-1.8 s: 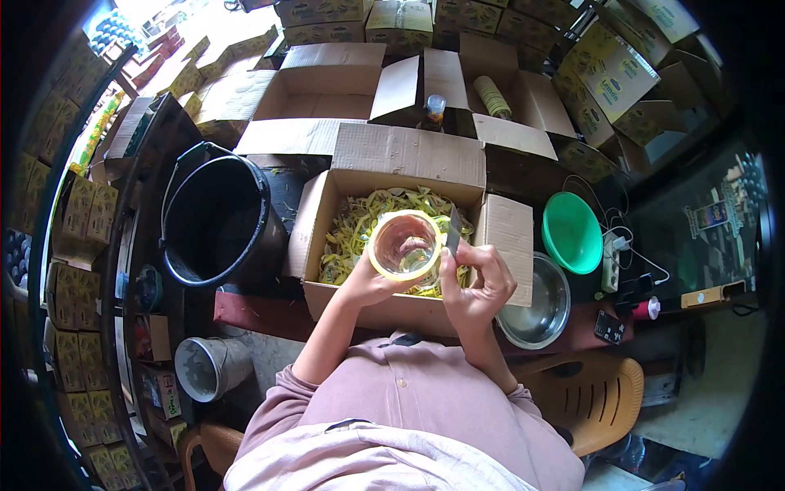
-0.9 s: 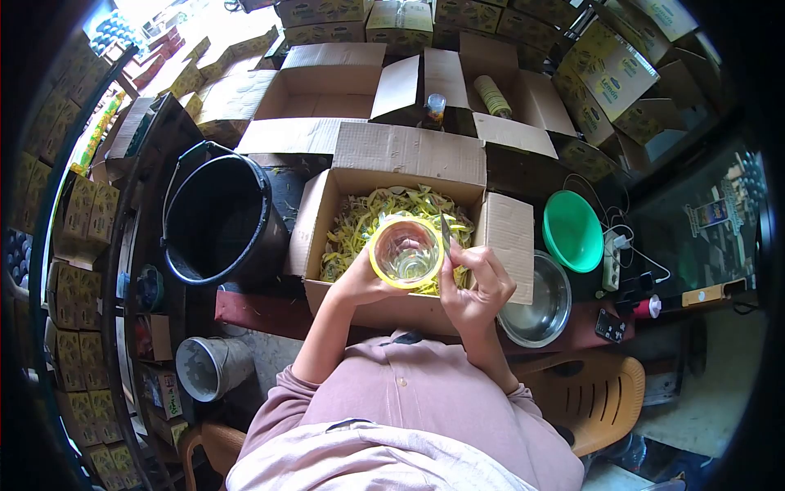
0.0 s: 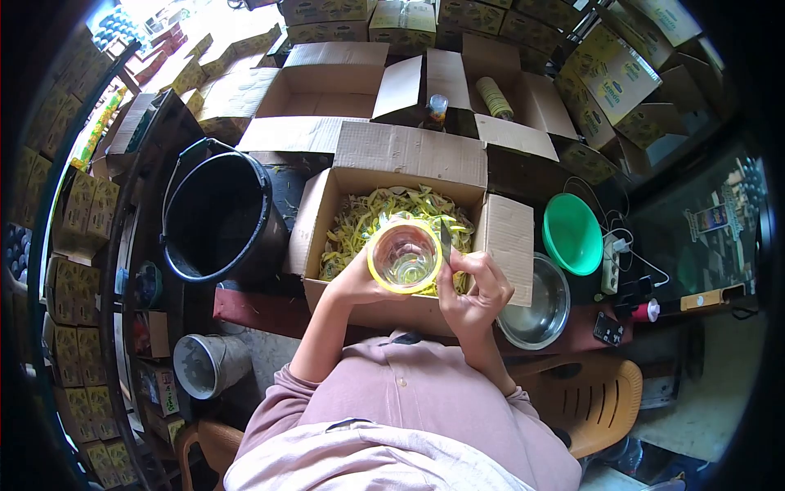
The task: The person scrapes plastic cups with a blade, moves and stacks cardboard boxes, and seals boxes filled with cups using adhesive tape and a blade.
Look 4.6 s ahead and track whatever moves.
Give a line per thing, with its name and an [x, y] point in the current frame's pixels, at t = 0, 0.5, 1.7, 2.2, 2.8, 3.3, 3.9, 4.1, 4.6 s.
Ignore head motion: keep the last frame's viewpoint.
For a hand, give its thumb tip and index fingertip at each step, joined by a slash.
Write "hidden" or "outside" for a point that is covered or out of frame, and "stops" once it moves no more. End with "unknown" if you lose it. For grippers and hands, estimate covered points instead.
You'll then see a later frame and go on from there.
clear plastic cup with yellow rim: [405, 257] [403, 258] [409, 239] [414, 242] [414, 243] [410, 244] [417, 256] [418, 258] [416, 242]
small metal blade: [445, 239] [439, 240] [454, 232] stops
left hand: [415, 296]/[417, 227] [412, 299]/[411, 225] [432, 267]/[414, 210] [434, 271]/[419, 216] [433, 273]/[421, 220] [426, 278]/[417, 220] [429, 291]/[426, 229] [427, 297]/[427, 228] [433, 266]/[421, 213]

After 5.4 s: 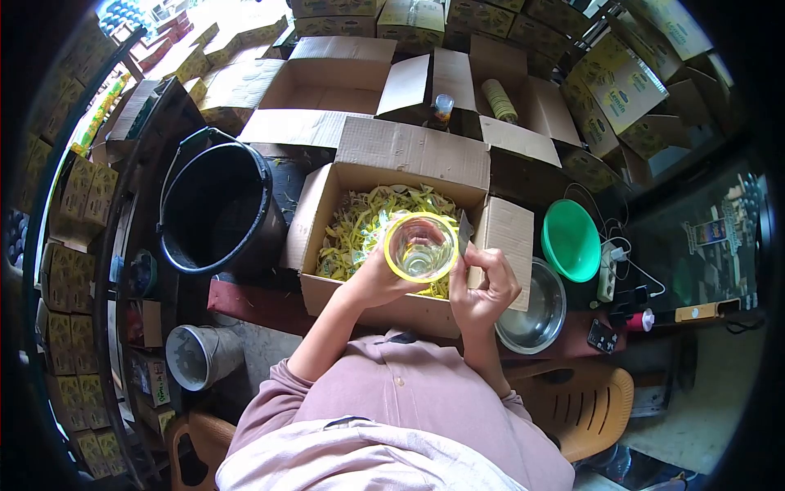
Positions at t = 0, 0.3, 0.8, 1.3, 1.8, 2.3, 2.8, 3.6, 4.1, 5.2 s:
left hand: [437, 280]/[430, 228] [435, 287]/[436, 236] [436, 271]/[428, 220] [431, 283]/[427, 226] [437, 262]/[427, 210] [441, 262]/[425, 209] [441, 271]/[430, 218] [439, 274]/[431, 222] [436, 270]/[429, 216] [438, 272]/[426, 217]

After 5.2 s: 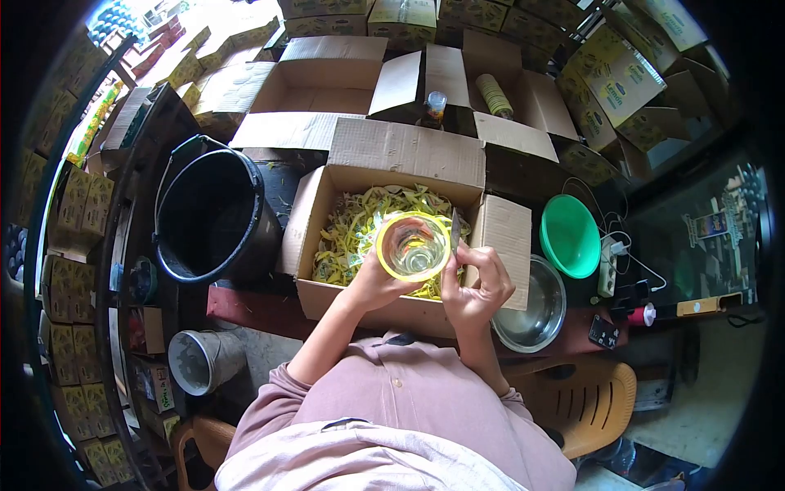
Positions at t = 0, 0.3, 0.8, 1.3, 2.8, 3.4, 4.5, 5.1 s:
clear plastic cup with yellow rim: [413, 247] [417, 252] [415, 255] [410, 248] [408, 246] [408, 250] [390, 265] [391, 246]
small metal blade: [455, 231] [457, 229] [457, 235] [455, 234] [446, 234] [448, 238] [468, 237] [432, 228]
left hand: [432, 277]/[417, 222] [431, 283]/[420, 226] [427, 293]/[427, 229] [424, 275]/[418, 218] [422, 277]/[417, 220] [421, 280]/[418, 224] [365, 254]/[399, 217] [411, 267]/[396, 213]
right hand: [454, 255]/[459, 253] [453, 254]/[460, 249] [454, 257]/[461, 257] [450, 257]/[458, 257] [447, 255]/[449, 249] [447, 260]/[453, 260] [469, 256]/[478, 239] [434, 255]/[439, 238]

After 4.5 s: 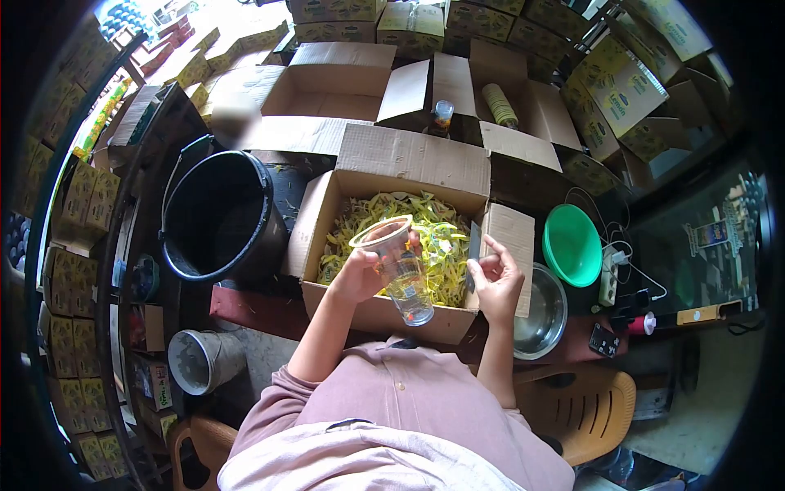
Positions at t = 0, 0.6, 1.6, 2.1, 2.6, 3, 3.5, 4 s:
clear plastic cup with yellow rim: [397, 268] [400, 250] [404, 253] [402, 252] [399, 254] [405, 257] [406, 248] [410, 254]
small metal blade: [473, 243] [441, 234] [449, 241] [438, 234] [434, 232] [451, 235] [442, 235] [444, 233]
left hand: [374, 256]/[407, 221] [418, 270]/[405, 217] [422, 274]/[409, 224] [426, 284]/[408, 222] [418, 288]/[403, 221] [425, 289]/[412, 224] [424, 272]/[411, 219] [425, 284]/[419, 231]
right hand: [474, 262]/[483, 245] [442, 258]/[447, 242] [445, 264]/[454, 253] [442, 261]/[447, 252] [442, 258]/[444, 251] [451, 256]/[457, 242] [444, 260]/[447, 249] [448, 255]/[451, 245]

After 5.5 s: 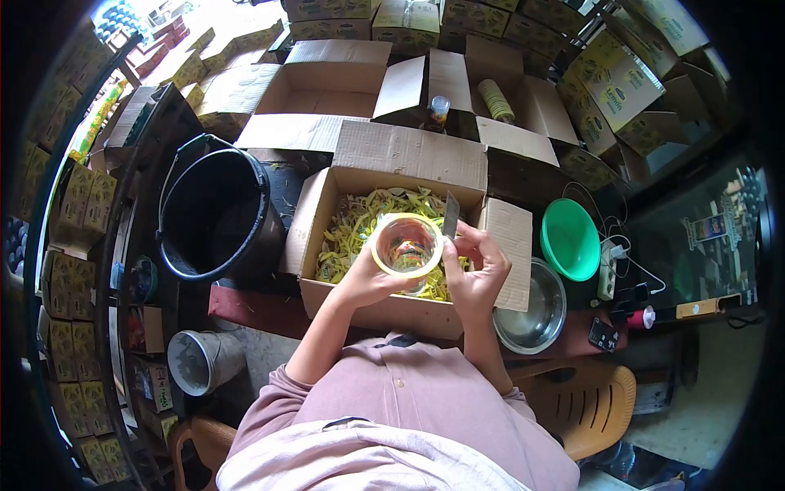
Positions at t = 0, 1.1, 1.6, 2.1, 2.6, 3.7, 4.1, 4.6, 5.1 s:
clear plastic cup with yellow rim: [407, 248] [230, 211] [225, 226] [231, 223] [347, 126] [437, 115] stops
small metal blade: [450, 216] [476, 283] [471, 288] [471, 288] [471, 288] hidden hidden hidden hidden
empty cardboard box with yellow lemon print: [324, 93] [324, 93] [324, 93] [324, 93] [324, 93] [324, 93] [320, 96] [325, 94] [287, 31]
left hand: [423, 278]/[418, 223] [181, 215]/[200, 195] [197, 228]/[207, 214] [137, 241]/[142, 230] [153, 236]/[146, 234] [156, 236]/[148, 234] [154, 238]/[146, 235] [158, 236]/[147, 231] [155, 242]/[143, 238]
right hand: [448, 242]/[455, 224] [468, 279]/[491, 264] [191, 242]/[184, 213] [201, 248]/[193, 224] [307, 118]/[333, 96] [409, 88]/[428, 70] [363, 113]/[390, 117] [376, 99]/[389, 106] [329, 26]/[343, 28]

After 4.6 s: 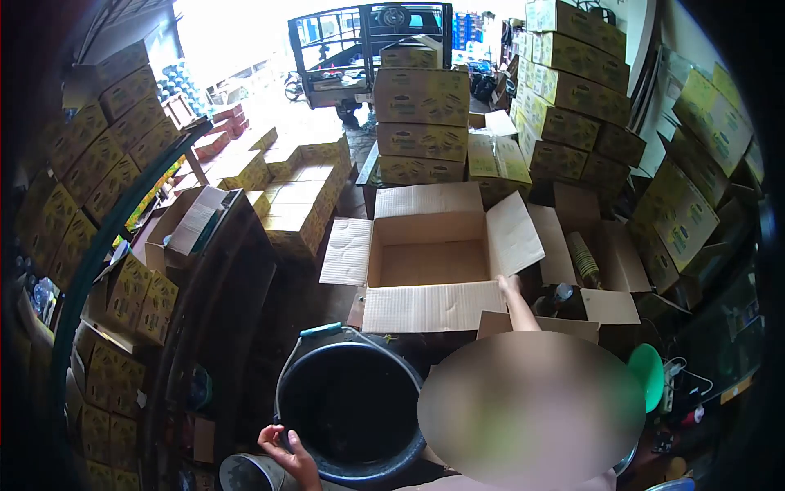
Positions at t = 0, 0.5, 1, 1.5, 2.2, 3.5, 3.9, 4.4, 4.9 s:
empty cardboard box with yellow lemon print: [430, 254] [405, 195] [257, 241] [167, 424] [179, 404] [254, 252] [248, 213] [283, 141] [360, 47]
left hand: [289, 435]/[274, 427] [291, 445]/[271, 436] [208, 472]/[215, 462] [136, 489]/[141, 472] [182, 461]/[191, 451] [218, 298]/[237, 302] [213, 274]/[225, 271] [233, 171]/[250, 172] [309, 47]/[333, 53]
right hand: [496, 276]/[504, 280] [493, 221]/[502, 223] [370, 271]/[376, 261] [184, 391]/[181, 382] [157, 411]/[146, 363] [283, 249]/[309, 229] [270, 220]/[302, 221] [294, 123]/[328, 111] [405, 34]/[423, 16]

